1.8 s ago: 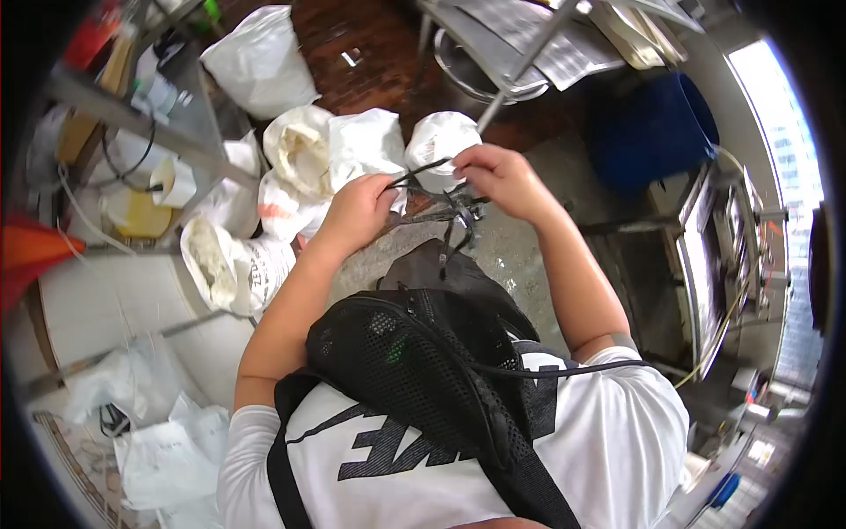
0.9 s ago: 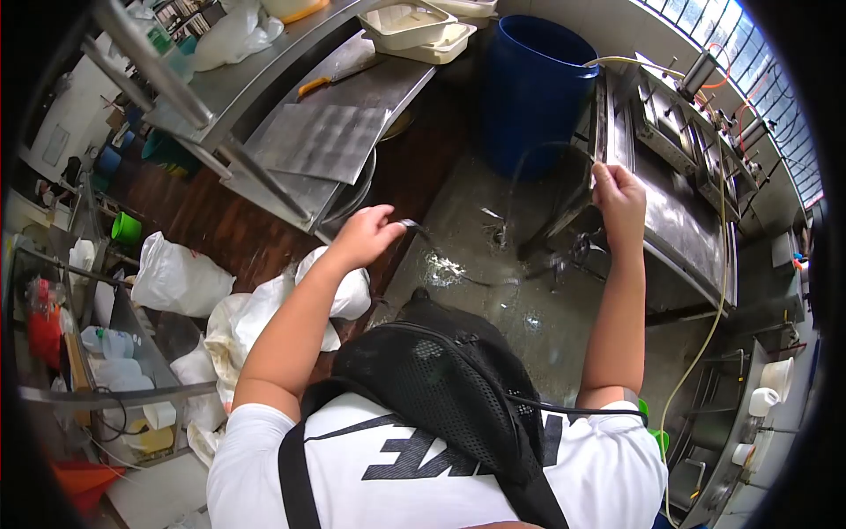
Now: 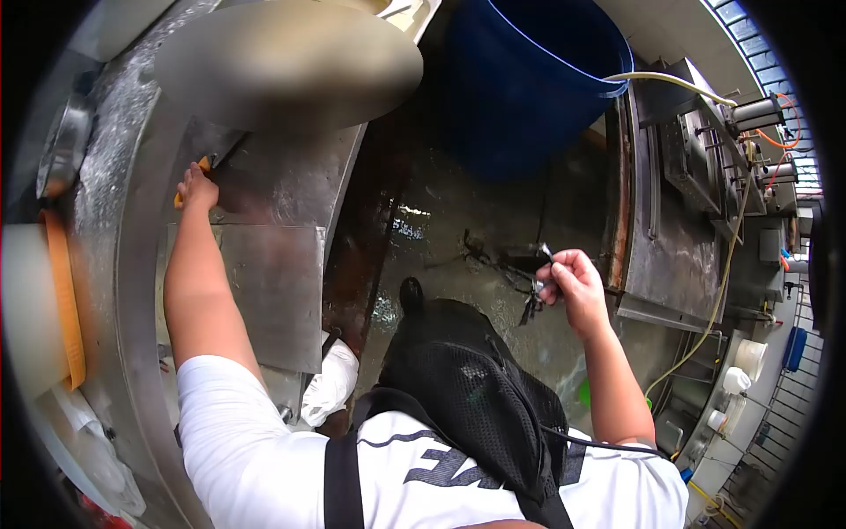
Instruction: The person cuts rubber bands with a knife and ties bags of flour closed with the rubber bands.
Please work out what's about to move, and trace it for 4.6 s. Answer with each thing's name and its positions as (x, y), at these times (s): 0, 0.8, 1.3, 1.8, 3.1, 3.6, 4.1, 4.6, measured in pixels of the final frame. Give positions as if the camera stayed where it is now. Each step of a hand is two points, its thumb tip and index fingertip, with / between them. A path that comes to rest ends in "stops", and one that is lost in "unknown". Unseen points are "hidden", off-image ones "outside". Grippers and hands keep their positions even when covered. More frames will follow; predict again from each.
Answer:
knife with yellow handle: (219, 155) (515, 256) (424, 210) (432, 325) (402, 315) (248, 371) (284, 397) (365, 267)
bunch of black rubber bands: (518, 274) (589, 299) (578, 290) (572, 214) (489, 320) (326, 478) (287, 304) (453, 340)
left hand: (205, 185)/(193, 165) (547, 312)/(524, 270) (444, 295)/(436, 296) (405, 398)/(383, 400) (387, 383)/(355, 384) (292, 401)/(303, 401) (351, 425)/(350, 427) (421, 331)/(420, 337)
right hand: (557, 265)/(555, 261) (583, 273)/(571, 264) (625, 286)/(617, 286) (596, 229)/(581, 221) (505, 325)/(506, 330) (360, 481)/(354, 468) (289, 317)/(304, 315) (485, 355)/(477, 343)

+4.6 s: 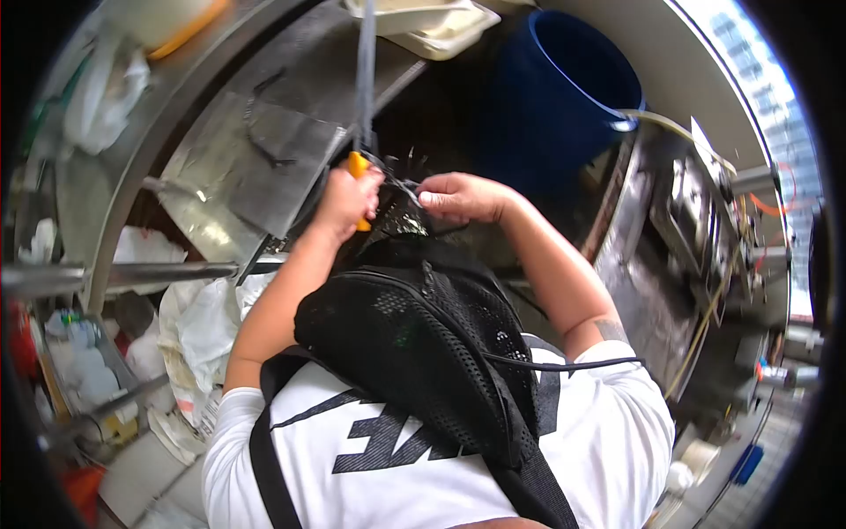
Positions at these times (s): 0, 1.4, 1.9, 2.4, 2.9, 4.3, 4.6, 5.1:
knife with yellow handle: (365, 106) (473, 123) (436, 67) (300, 162) (314, 112) (347, 61) stops
bunch of black rubber bands: (400, 188) (586, 136) (506, 102) (462, 152) (439, 177) (242, 192) (213, 189) (213, 189)
black rubber strip: hidden hidden hidden hidden hidden (342, 160) (310, 176) (274, 171)
left hand: (380, 170)/(377, 178) (429, 183)/(403, 176) (394, 132)/(360, 119) (295, 205)/(286, 215) (315, 133)/(317, 148) (208, 174)/(197, 182) (263, 248)/(264, 259) (320, 347)/(324, 352)
right hand: (420, 198)/(419, 210) (580, 185)/(575, 174) (497, 143)/(499, 147) (452, 198)/(457, 209) (437, 201)/(445, 215) (318, 153)/(329, 153) (307, 180)/(311, 171) (233, 146)/(235, 145)

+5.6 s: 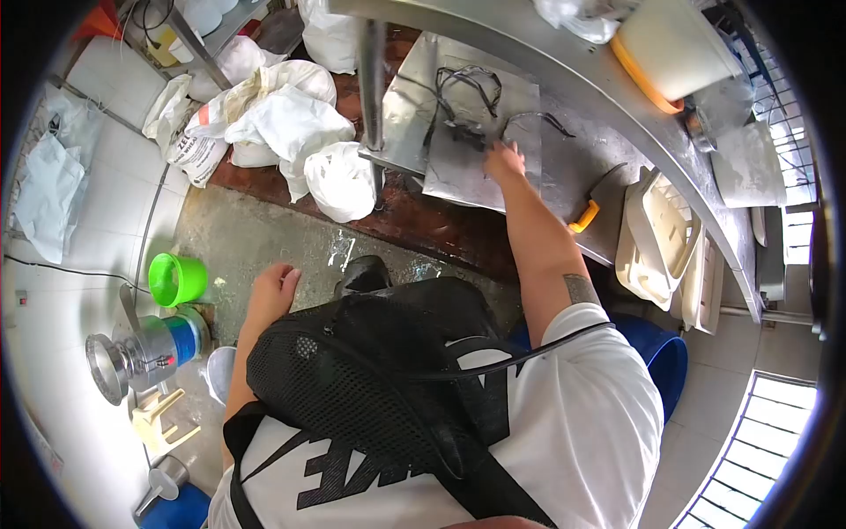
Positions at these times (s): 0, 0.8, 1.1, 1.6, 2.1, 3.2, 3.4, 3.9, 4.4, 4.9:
black rubber strip: (486, 143) (252, 243) (215, 208) (207, 177) (298, 97) hidden hidden hidden hidden (289, 126)
white sack with green print: (293, 128) (293, 128) (293, 128) (293, 128) (293, 128) (283, 143) (279, 138) (300, 140) (297, 135) (304, 146)
left hand: (298, 272)/(292, 272) (254, 222)/(256, 231) (200, 216)/(202, 218) (188, 194)/(188, 201) (187, 201)/(186, 207) (277, 130)/(284, 139) (271, 135)/(274, 142) (287, 154)/(291, 148) (290, 146)/(289, 144) (283, 140)/(288, 132)
right hand: (493, 157)/(497, 141) (258, 247)/(256, 238) (227, 215)/(230, 209) (231, 161)/(232, 166) (301, 100)/(305, 100) (300, 141)/(305, 124) (289, 149)/(295, 139) (298, 159)/(301, 150) (279, 155)/(293, 146) (301, 155)/(306, 148)

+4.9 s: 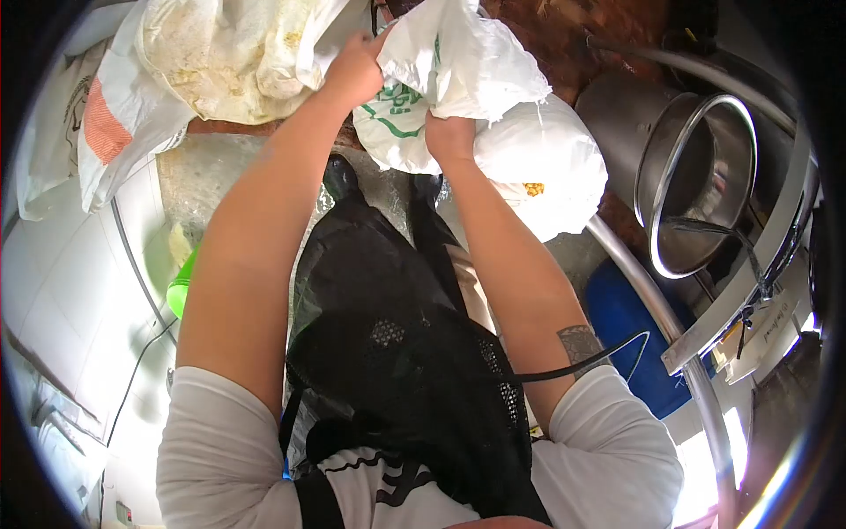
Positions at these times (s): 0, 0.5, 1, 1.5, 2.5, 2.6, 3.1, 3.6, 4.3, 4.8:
black rubber strip: (374, 21) (385, 108) (406, 153) (431, 103) (397, 105) (401, 108) (424, 103) (411, 105) hidden hidden
white sack with green print: (436, 86) (408, 66) (430, 55) (429, 66) (429, 66) (429, 66) (429, 66) (429, 66) (423, 60) (406, 71)
left hand: (367, 60)/(375, 37) (357, 149)/(357, 145) (446, 119)/(436, 117) (426, 110)/(424, 106) (393, 82)/(383, 75) (391, 117)/(379, 113) (424, 105)/(421, 103) (416, 99)/(419, 96) (406, 38)/outside unknown
right hand: (429, 107)/(439, 88) (398, 95)/(429, 81) (419, 125)/(420, 116) (440, 110)/(431, 116) (430, 149)/(433, 152) (431, 137)/(425, 137) (445, 108)/(437, 115) (423, 116)/(422, 122) (397, 120)/(424, 61) (435, 96)/(432, 76)

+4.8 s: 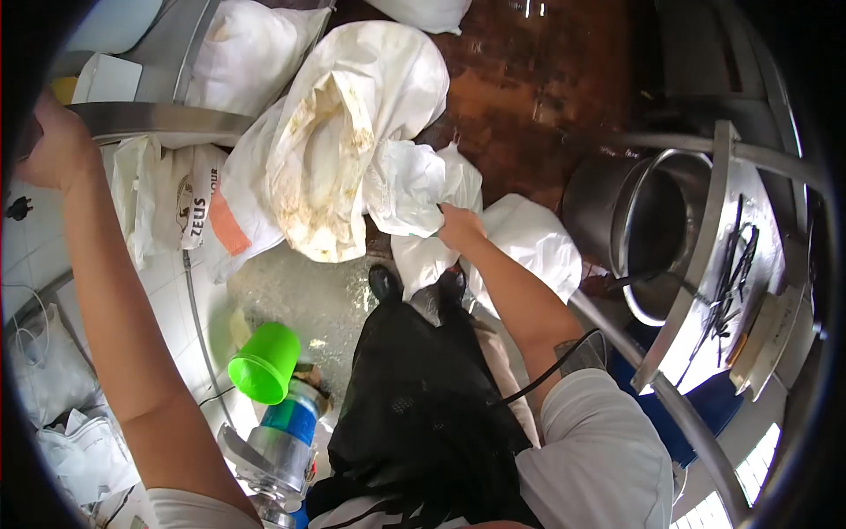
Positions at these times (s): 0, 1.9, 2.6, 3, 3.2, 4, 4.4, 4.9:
knotted black rubber strip: hidden hidden hidden hidden hidden hidden (704, 317) (685, 283)
white sack with green print: (426, 205) (536, 14) stops
stained yellowish flour sack: (346, 126) (532, 97) (548, 126) stops
white sack with orange stripes: (242, 212) (242, 212) (305, 179) (295, 240) (305, 283) (297, 291) (360, 296) (362, 284)
right hand: (443, 227)/(441, 211) (599, 97)/(598, 90) (464, 196)/(473, 194) (327, 196)/(349, 180) (361, 309)/(366, 286) (347, 351)/(353, 329) (416, 410)/(427, 364) (711, 288)/(716, 280)

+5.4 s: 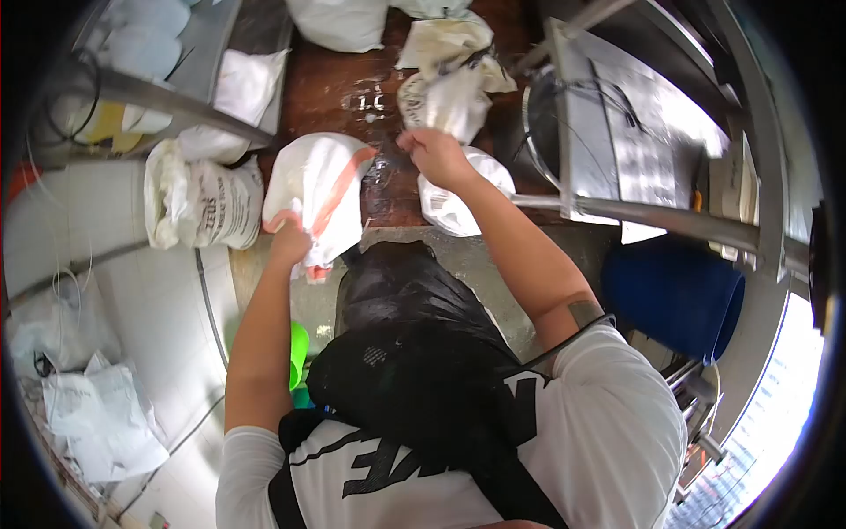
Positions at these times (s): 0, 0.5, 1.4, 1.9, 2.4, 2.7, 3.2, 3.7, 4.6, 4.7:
knotted black rubber strip: (443, 86) (374, 151) (328, 116) (329, 135) (271, 181) (280, 198) (300, 179) (324, 174) stops
white sack with orange stripes: (317, 196) (246, 181) (302, 142) (329, 167) (299, 157) (273, 162) (262, 164) (296, 146) stops
left hand: (302, 235)/(298, 228) (267, 219)/(270, 213) (357, 161)/(350, 166) (318, 128)/(323, 129) (264, 190)/(261, 188) (278, 239)/(278, 239) (330, 188)/(329, 193) (303, 93)/(314, 97) (314, 183)/(310, 177) (311, 174)/(307, 174)
right hand: (419, 149)/(409, 144) (360, 124)/(360, 123) (312, 187)/(335, 165) (355, 201)/(371, 195) (319, 171)/(328, 164) (295, 157)/(295, 147) (302, 190)/(300, 195) (323, 174)/(321, 182) stops

